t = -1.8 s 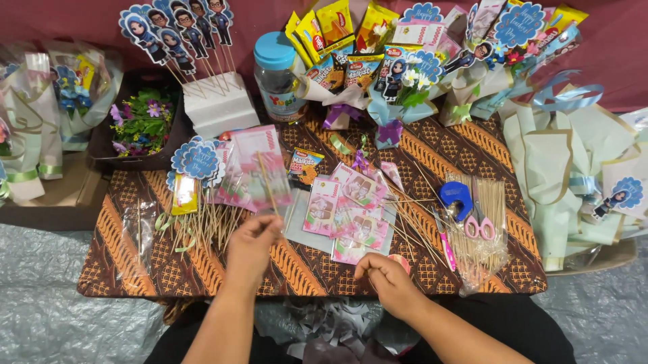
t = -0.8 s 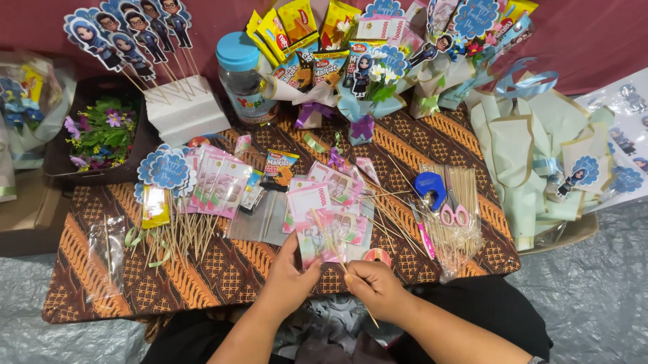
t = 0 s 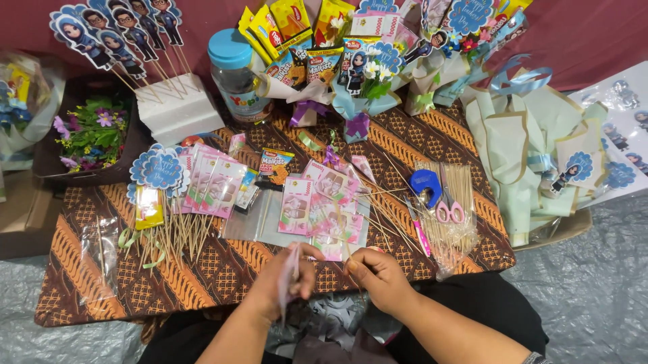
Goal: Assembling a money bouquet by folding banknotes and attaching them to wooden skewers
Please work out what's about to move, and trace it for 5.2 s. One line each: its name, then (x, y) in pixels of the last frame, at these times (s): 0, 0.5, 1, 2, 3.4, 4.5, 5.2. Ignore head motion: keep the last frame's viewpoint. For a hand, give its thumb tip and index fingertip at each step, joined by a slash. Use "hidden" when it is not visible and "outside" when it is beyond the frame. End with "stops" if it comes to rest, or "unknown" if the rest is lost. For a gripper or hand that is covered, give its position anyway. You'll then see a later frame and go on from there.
pink banknote in clear sleeve: (290, 275) (350, 316) (344, 304) (328, 238) (312, 191) hidden hidden
pink banknote in clear sleeve: (220, 186) (220, 186) (220, 186) (220, 186) (220, 186) (343, 191) (334, 196)
wooden skewer: (345, 253) (353, 253) (410, 208) (394, 197) hidden hidden hidden
wooden skewer: hidden hidden hidden hidden (204, 216) (359, 231) (360, 237)
left hand: (293, 240)/(323, 262) (356, 291)/(351, 294) (343, 282)/(343, 286) (321, 225)/(319, 215) (211, 228)/(203, 220) (356, 235)/(356, 220) (336, 236)/(343, 221)
right hand: (351, 263)/(348, 275) (363, 254)/(351, 238) (415, 221)/(407, 234) (399, 225)/(414, 236) (348, 260)/(338, 262) (363, 252)/(373, 267) (371, 259)/(382, 277)

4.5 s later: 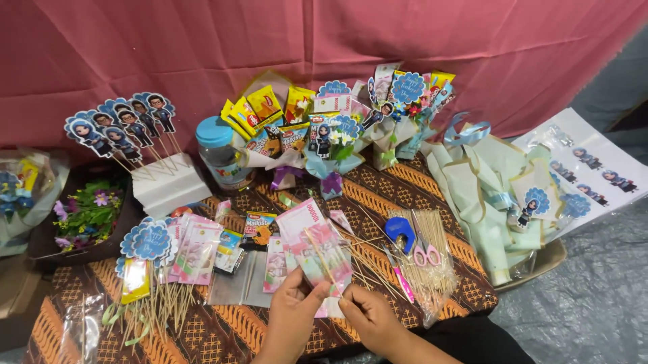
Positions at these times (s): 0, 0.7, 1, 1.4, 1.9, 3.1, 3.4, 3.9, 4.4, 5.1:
pink banknote in clear sleeve: (314, 243) (307, 249) (284, 246) (298, 253) (288, 255) (288, 255) (288, 255) (288, 255) (288, 255) hidden
pink banknote in clear sleeve: (198, 251) (198, 251) (198, 251) (198, 251) (198, 251) (198, 251) (198, 251) (198, 251) (198, 251) (287, 249)
wooden skewer: (333, 280) (335, 286) (363, 284) (340, 292) (335, 296) (339, 293) (372, 247) hidden hidden hidden
wooden skewer: hidden hidden hidden hidden hidden hidden hidden hidden (185, 282) (305, 296)
left hand: (329, 284)/(329, 270) (313, 287)/(318, 272) (280, 282)/(285, 263) (280, 285)/(274, 252) (321, 274)/(322, 272) (301, 269)/(300, 263) (307, 274)/(307, 266) (325, 291)/(333, 280) (195, 289)/(180, 285) (305, 295)/(306, 285)
right hand: (340, 302)/(351, 316) (347, 307)/(360, 325) (367, 301)/(378, 320) (342, 298)/(353, 315) (337, 306)/(348, 318) (346, 296)/(354, 299) (386, 252)/(391, 241) (351, 295)/(351, 294) (342, 297)/(336, 304) (315, 332)/(316, 326)

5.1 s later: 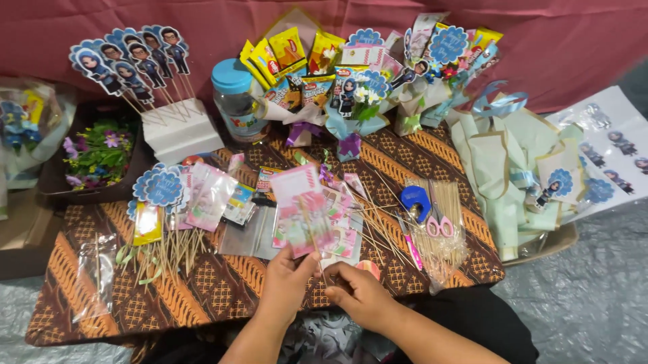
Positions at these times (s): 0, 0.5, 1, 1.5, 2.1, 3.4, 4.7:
pink banknote in clear sleeve: (304, 207) (325, 216) (306, 221) stops
pink banknote in clear sleeve: (211, 198) (211, 198) (211, 198) (211, 198) (211, 198) (211, 198) (192, 188)
wooden skewer: (318, 255) (344, 271) (358, 266) (343, 257) (339, 263) hidden hidden
left hand: (319, 254)/(320, 244) (330, 259)/(329, 242) (289, 242)/(295, 219) (333, 240)/(333, 243) (320, 231)/(311, 230) (316, 254)/(318, 234) (228, 243)/(232, 234)
right hand: (326, 290)/(326, 284) (342, 279)/(354, 294) (353, 268)/(364, 284) (343, 270)/(361, 283) (342, 277)/(360, 291) (342, 260)/(347, 263) (343, 282)/(346, 281)

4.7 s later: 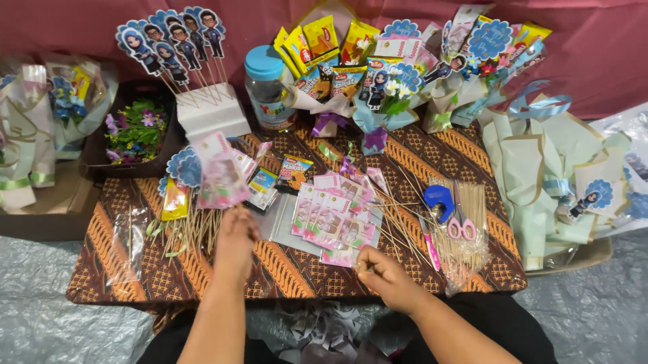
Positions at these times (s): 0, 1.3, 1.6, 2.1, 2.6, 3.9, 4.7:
pink banknote in clear sleeve: (220, 170) (364, 241) (367, 235) (359, 230) hidden hidden hidden
wooden skewer: (232, 205) (434, 213) (440, 210) (400, 217) hidden hidden hidden
wooden skewer: hidden hidden hidden (293, 200) (361, 244) (379, 250) (385, 245)
left hand: (250, 226)/(255, 218) (349, 259)/(345, 244) (354, 252)/(355, 245) (321, 214)/(311, 206) (363, 256)/(362, 271) (373, 285)/(378, 287) (367, 283)/(377, 286)
right hand: (359, 274)/(362, 273) (438, 228)/(440, 233) (445, 232)/(449, 225) (406, 221)/(406, 239) (361, 248)/(358, 252) (384, 242)/(386, 254) (402, 226)/(396, 233)

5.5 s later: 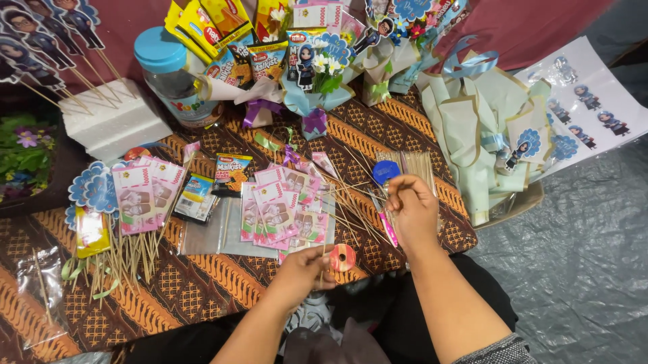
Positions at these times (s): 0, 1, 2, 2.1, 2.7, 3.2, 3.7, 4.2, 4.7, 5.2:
pink banknote in clear sleeve: (136, 199) (100, 199) (277, 220) (276, 215) (257, 207) stops
wooden skewer: hidden (122, 236) (309, 260) (325, 258) (317, 250) (320, 248) (344, 201) (344, 197) hidden hidden
left hand: (326, 261)/(332, 248) (135, 256)/(141, 251) (276, 259)/(274, 242) (274, 257)/(265, 232) (292, 247)/(298, 227) (327, 275)/(322, 273) (320, 277)/(318, 278) (315, 283)/(313, 279) (311, 250)/(314, 238) (321, 277)/(318, 260)
right hand: (398, 192)/(391, 187) (349, 188)/(333, 204) (307, 269)/(323, 287) (321, 261)/(329, 279) (312, 251)/(315, 265) (319, 239)/(317, 236) (352, 215)/(343, 217) (348, 223)/(348, 234) (323, 257)/(333, 264) (316, 236)/(314, 259)

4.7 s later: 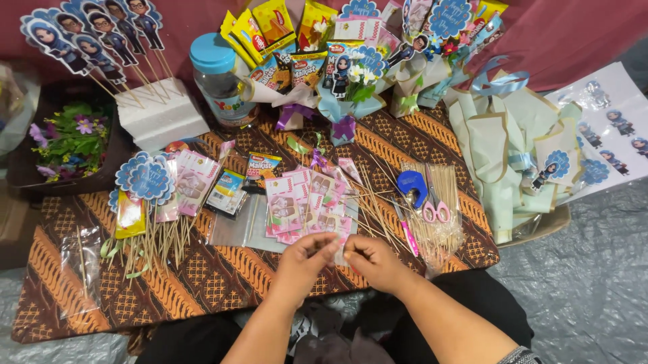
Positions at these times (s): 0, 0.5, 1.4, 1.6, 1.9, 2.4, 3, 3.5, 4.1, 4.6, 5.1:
pink banknote in clear sleeve: hidden hidden hidden hidden hidden (165, 197) (207, 184) (340, 211) (341, 214) (345, 221) (352, 223)
wooden skewer: hidden hidden hidden hidden hidden hidden (227, 217) (340, 250) (338, 269) (337, 254) (342, 259)
left hand: (336, 247)/(338, 236) (343, 273)/(342, 257) (176, 225)/(167, 225) (167, 233)/(158, 235) (164, 232)/(157, 236) (174, 231)/(158, 231) (242, 239)/(247, 232) (343, 271)/(339, 275) (344, 276)/(319, 238) (341, 272)/(338, 258) (349, 277)/(345, 262)
right hand: (346, 255)/(355, 263) (339, 235)/(336, 257) (336, 230)/(331, 245) (331, 231)/(328, 251) (337, 229)/(332, 247) (330, 241)/(317, 244) (326, 242)/(320, 253) (346, 261)/(340, 251) (352, 251)/(348, 249) (345, 255)/(346, 255) (349, 255)/(354, 264)

